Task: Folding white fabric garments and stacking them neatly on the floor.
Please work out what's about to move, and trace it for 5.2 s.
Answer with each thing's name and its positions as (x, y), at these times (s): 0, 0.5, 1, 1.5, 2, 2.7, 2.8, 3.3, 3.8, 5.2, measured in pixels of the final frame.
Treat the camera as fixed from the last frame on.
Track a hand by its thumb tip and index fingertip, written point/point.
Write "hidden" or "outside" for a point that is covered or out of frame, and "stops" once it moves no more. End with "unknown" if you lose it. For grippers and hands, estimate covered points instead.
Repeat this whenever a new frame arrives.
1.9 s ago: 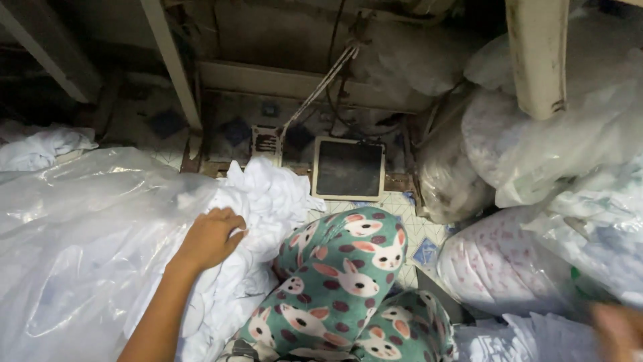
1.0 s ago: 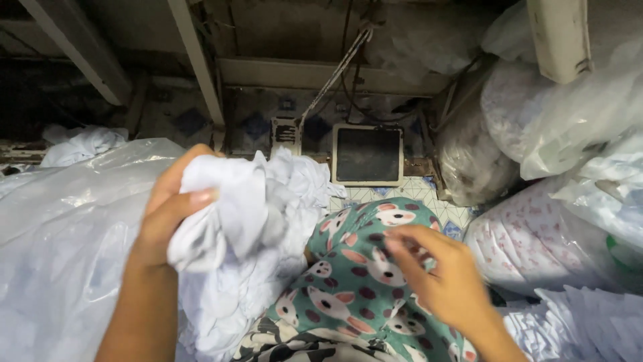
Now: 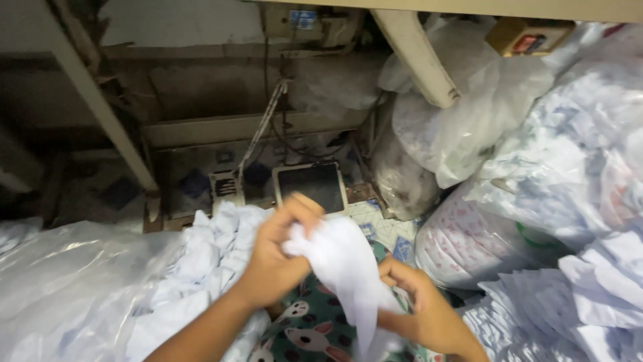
small white shorts: (347, 277) (399, 268) (437, 310) (444, 280) (421, 293) (436, 196) (436, 201) (369, 269) stops
small white shorts: hidden hidden hidden hidden hidden hidden hidden hidden (233, 222) (425, 308)
left hand: (307, 259)/(311, 239) (357, 297)/(363, 228) (397, 285)/(393, 263) (429, 275)/(413, 253) (350, 259)/(332, 250) (405, 149)/(407, 143) (391, 176)/(400, 167) (269, 272)/(274, 244) (221, 204)/(224, 206) (388, 305)/(376, 302)
right hand: (375, 319)/(369, 293) (444, 274)/(436, 248) (514, 304)/(521, 297) (473, 317)/(473, 244) (514, 324)/(518, 290) (513, 192)/(509, 171) (504, 211)/(509, 204) (395, 335)/(399, 317) (421, 298)/(418, 291) (443, 318)/(462, 314)

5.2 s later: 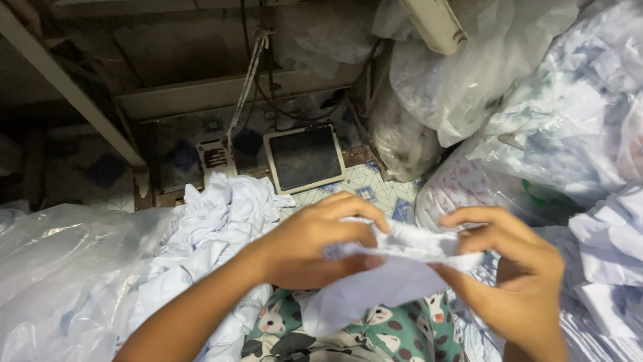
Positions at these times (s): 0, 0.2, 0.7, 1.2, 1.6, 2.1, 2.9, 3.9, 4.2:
small white shorts: (392, 271) (407, 281) (420, 197) (360, 222) (367, 242) stops
small white shorts: hidden hidden hidden hidden (241, 249) (301, 249) (353, 286) (381, 259) (403, 253)
left hand: (377, 263)/(365, 260) (354, 262)/(342, 256) (385, 107)/(386, 100) (310, 264)/(318, 257) (252, 259)/(234, 244) (279, 245)/(283, 238) (214, 300)/(197, 249) (407, 264)/(402, 246) (353, 230)/(340, 225)
right hand: (435, 273)/(456, 268) (474, 304)/(491, 292) (535, 170)/(539, 154) (391, 284)/(386, 278) (408, 277)/(407, 268) (345, 272)/(371, 212) (384, 281)/(380, 240) (404, 266)/(410, 253) (457, 254)/(468, 229)

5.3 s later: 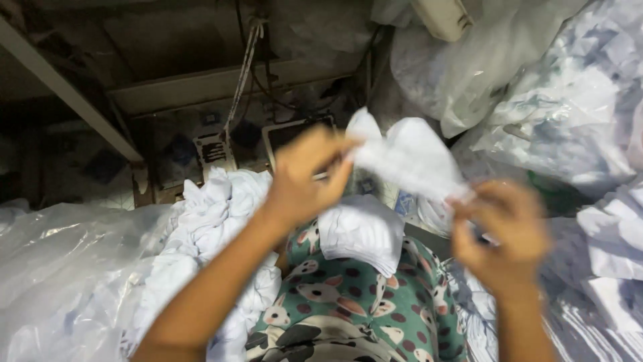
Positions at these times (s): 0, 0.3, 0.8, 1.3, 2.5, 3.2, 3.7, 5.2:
small white shorts: (407, 161) (354, 227) (345, 220) (345, 220) (345, 220) (345, 220) (345, 220) hidden
small white shorts: hidden hidden (226, 251) (212, 253) (327, 295) (418, 266) (425, 137) (338, 229)
left hand: (348, 157)/(360, 142) (319, 257)/(323, 250) (230, 254)/(223, 252) (123, 283)/(109, 226) (363, 259)/(366, 255) (314, 215)/(281, 201) (383, 59)/(402, 43) (249, 279)/(228, 227)
right hand: (460, 209)/(461, 205) (395, 273)/(396, 263) (399, 263)/(399, 251) (347, 243)/(342, 235) (369, 259)/(385, 260) (610, 314)/(602, 308) (549, 99)/(557, 87) (263, 302)/(269, 244)

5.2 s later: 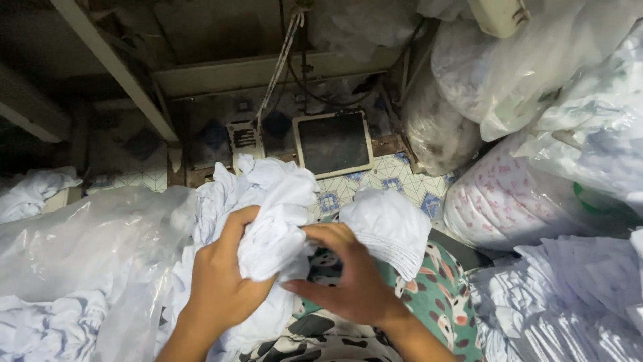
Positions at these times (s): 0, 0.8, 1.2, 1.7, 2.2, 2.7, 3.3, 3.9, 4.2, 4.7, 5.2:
small white shorts: (273, 236) (286, 267) (330, 278) (351, 300) (433, 319) (484, 120) (383, 224) (383, 218) (383, 216) (383, 222) (391, 217)
left hand: (275, 265)/(258, 212) (212, 289)/(218, 272) (235, 326)/(266, 303) (344, 271)/(348, 258) (362, 277)/(371, 287) (440, 57)/(459, 33) (357, 246)/(363, 218) (374, 257)/(376, 230) (373, 252)/(375, 229) (320, 215)/(306, 188) (308, 228)/(309, 226)
right hand: (290, 289)/(298, 232) (361, 301)/(368, 237) (420, 323)/(400, 267) (372, 286)/(367, 270) (541, 354)/(539, 336) (609, 108)/(629, 93) (407, 255)/(405, 245) (387, 256)/(382, 241) (382, 247)/(380, 233) (385, 269)/(384, 240) (348, 263)/(365, 212)

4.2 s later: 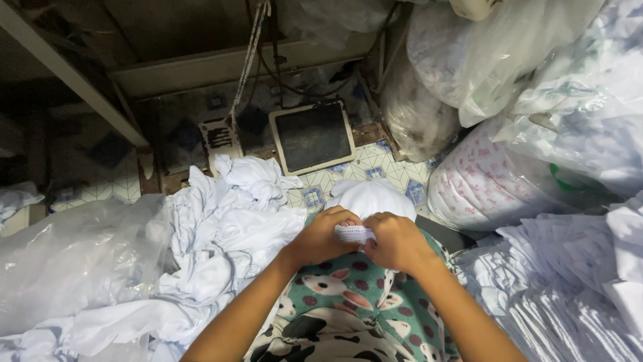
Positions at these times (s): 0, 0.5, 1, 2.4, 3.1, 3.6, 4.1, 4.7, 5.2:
small white shorts: hidden hidden (291, 213) (457, 219) (374, 218) (370, 226) stops
small white shorts: hidden hidden hidden hidden hidden (249, 192) (194, 300) (362, 309) (342, 304)
left hand: (361, 248)/(362, 225) (305, 213)/(290, 186) (292, 231)/(294, 228) (383, 127)/(370, 108) (315, 236)/(320, 215) (245, 204)/(235, 190) (143, 324)/(123, 314) (307, 317)/(313, 303) (253, 308)/(262, 290)
right hand: (370, 242)/(367, 228) (373, 264)/(371, 235) (335, 265)/(349, 210) (544, 186)/(555, 160) (411, 261)/(407, 241) (420, 257)/(425, 241) (277, 289)/(271, 251) (414, 293)/(415, 265) outside/(439, 352)

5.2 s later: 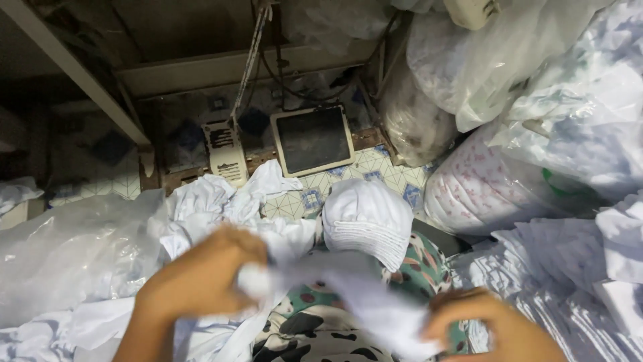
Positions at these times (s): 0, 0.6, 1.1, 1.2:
small white shorts: (342, 292) (336, 303) (423, 251) (420, 241)
left hand: (256, 294)/(265, 278) (347, 286)/(352, 275) (314, 211)/(306, 200) (334, 186)/(320, 167)
right hand: (436, 354)/(435, 338) (390, 299)/(383, 286) (572, 309)/(571, 291) (574, 262)/(577, 259)

